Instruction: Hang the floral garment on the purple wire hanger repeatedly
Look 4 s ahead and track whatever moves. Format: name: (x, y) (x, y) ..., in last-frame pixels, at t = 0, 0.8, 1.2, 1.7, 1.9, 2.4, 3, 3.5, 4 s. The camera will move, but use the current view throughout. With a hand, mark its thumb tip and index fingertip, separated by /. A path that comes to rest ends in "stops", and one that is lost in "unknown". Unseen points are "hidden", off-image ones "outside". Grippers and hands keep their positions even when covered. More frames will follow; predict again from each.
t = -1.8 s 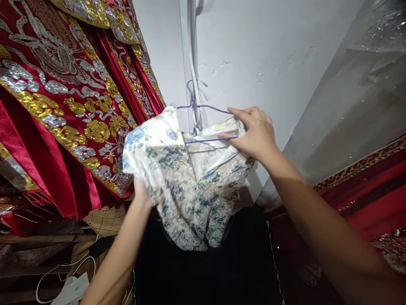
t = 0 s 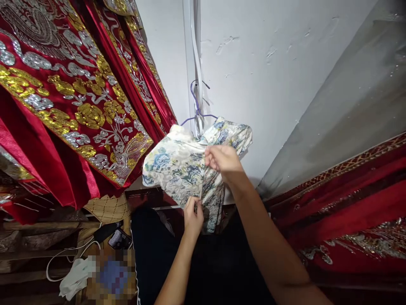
floral garment: (195, 174) (194, 174) (204, 172) (211, 193) (200, 211) (192, 193) (198, 180) (208, 175) (210, 172)
left hand: (200, 201)/(203, 205) (180, 131)/(181, 134) (157, 179)/(160, 175) (207, 196)/(209, 197) (190, 184)/(197, 176) (167, 186)/(164, 193) (165, 138)/(171, 136) (159, 131)/(159, 123) (167, 132)/(169, 135)
right hand: (207, 150)/(206, 157) (195, 153)/(198, 160) (211, 190)/(211, 199) (212, 180)/(195, 192) (197, 197)/(190, 196) (215, 152)/(209, 150) (225, 155)/(221, 155) unknown

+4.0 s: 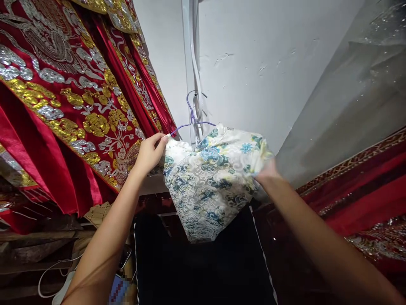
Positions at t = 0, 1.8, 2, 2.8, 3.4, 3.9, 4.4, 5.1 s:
floral garment: (211, 178) (198, 181) (199, 180) (201, 173) (210, 177) (205, 169) (205, 174) (206, 170)
purple wire hanger: (193, 130) (200, 141) (203, 138) stops
left hand: (169, 139)/(170, 142) (180, 186)/(177, 181) unknown

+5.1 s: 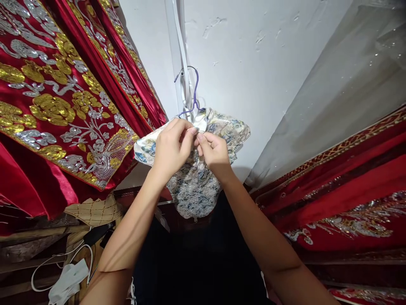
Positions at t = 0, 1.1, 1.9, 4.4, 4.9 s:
floral garment: (194, 161) (203, 210) (191, 185) (137, 236) (182, 168)
purple wire hanger: (193, 108) (193, 108) (193, 108) (142, 165) (184, 106)
left hand: (198, 131)/(195, 137) (197, 190)/(201, 192) (158, 198)/(161, 202) (136, 127)/(121, 171) unknown
right hand: (199, 134)/(196, 147) (212, 183)/(192, 199) (213, 150)/(216, 152) (191, 178)/(189, 137) (219, 115)/(219, 89)

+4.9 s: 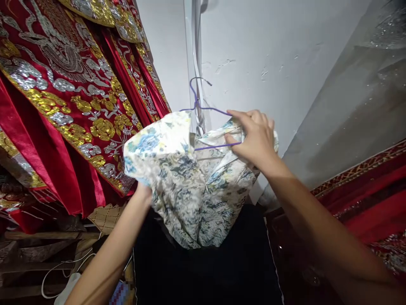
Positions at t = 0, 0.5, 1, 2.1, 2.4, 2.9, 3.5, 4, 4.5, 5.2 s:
floral garment: (195, 180) (200, 175) (197, 180) (191, 178) (193, 180) (194, 178) (194, 177) (202, 178) (197, 180) (206, 216)
purple wire hanger: (198, 125) (198, 132) (202, 135) (198, 139) stops
right hand: (230, 134)/(230, 112) (220, 136)/(218, 117) (232, 146)/(231, 126) (209, 201)/(211, 214) (202, 209)/(211, 219) (203, 213)/(204, 225) (205, 134)/(201, 143) (205, 141)/(203, 152) (209, 195)/(210, 209) (194, 222)/(192, 206)

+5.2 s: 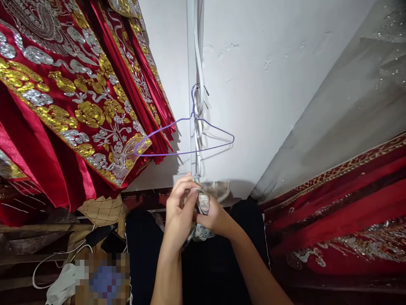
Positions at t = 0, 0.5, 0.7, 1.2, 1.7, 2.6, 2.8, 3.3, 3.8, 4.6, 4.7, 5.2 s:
floral garment: (202, 209) (201, 198) (198, 192) (194, 188) (202, 179) (208, 175) (215, 167) (191, 232) (190, 177) (199, 176) (197, 175) (194, 172)
purple wire hanger: (192, 133) (192, 133) (192, 133) (192, 133) (199, 128) (197, 126) (194, 115) (176, 182) (227, 137) (206, 135) stops
left hand: (196, 191)/(200, 191) (192, 199)/(190, 204) (181, 189)/(179, 198) (166, 171)/(164, 177) (164, 141)/(171, 136) (160, 135)/(164, 128) (169, 130)/(170, 128) (193, 153)/(196, 153) unknown
right hand: (189, 216)/(188, 199) (213, 154)/(210, 144) (208, 151)/(206, 155) (215, 162)/(215, 164) (246, 144)/(256, 121) unknown

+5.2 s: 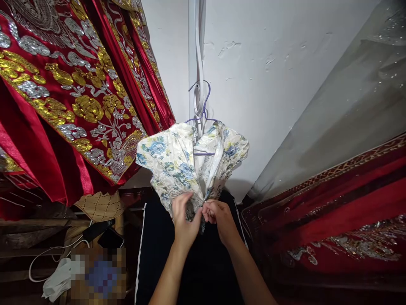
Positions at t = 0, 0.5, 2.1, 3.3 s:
floral garment: (192, 169) (206, 170) (206, 203) (195, 186)
left hand: (196, 206)/(188, 194) (207, 206)/(209, 210) (193, 183)/(196, 184) (161, 176)/(160, 182)
right hand: (207, 204)/(205, 215) (217, 136)/(214, 140) (206, 194)/(197, 197) (236, 164)/(231, 163)

